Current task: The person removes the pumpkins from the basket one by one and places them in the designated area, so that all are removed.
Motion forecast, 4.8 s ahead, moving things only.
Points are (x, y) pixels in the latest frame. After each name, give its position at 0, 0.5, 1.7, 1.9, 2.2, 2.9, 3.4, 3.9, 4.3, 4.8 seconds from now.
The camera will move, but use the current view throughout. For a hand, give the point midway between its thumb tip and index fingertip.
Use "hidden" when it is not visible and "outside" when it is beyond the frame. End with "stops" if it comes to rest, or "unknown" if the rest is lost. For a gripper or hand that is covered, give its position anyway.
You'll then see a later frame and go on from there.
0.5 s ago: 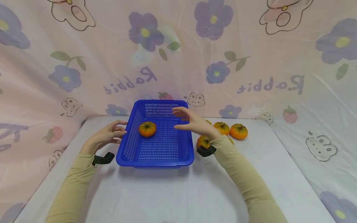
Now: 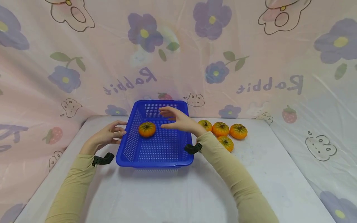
small orange pumpkin: (147, 129) (147, 129) (147, 129) (147, 130) (147, 129) (145, 138) (145, 140) (145, 141) (145, 136) (151, 131)
right hand: (161, 118) (152, 120) (148, 127) (148, 127) (148, 129) (146, 135) (146, 139) (146, 140) (146, 137) (151, 132)

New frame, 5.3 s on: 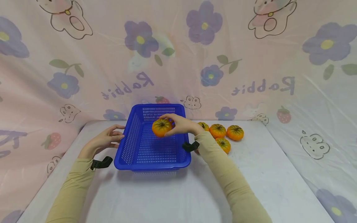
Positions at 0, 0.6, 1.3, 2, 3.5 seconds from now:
small orange pumpkin: (162, 128) (189, 124) (218, 128) (238, 140) (240, 147)
right hand: (163, 128) (190, 123) (220, 127) (241, 140) (245, 148)

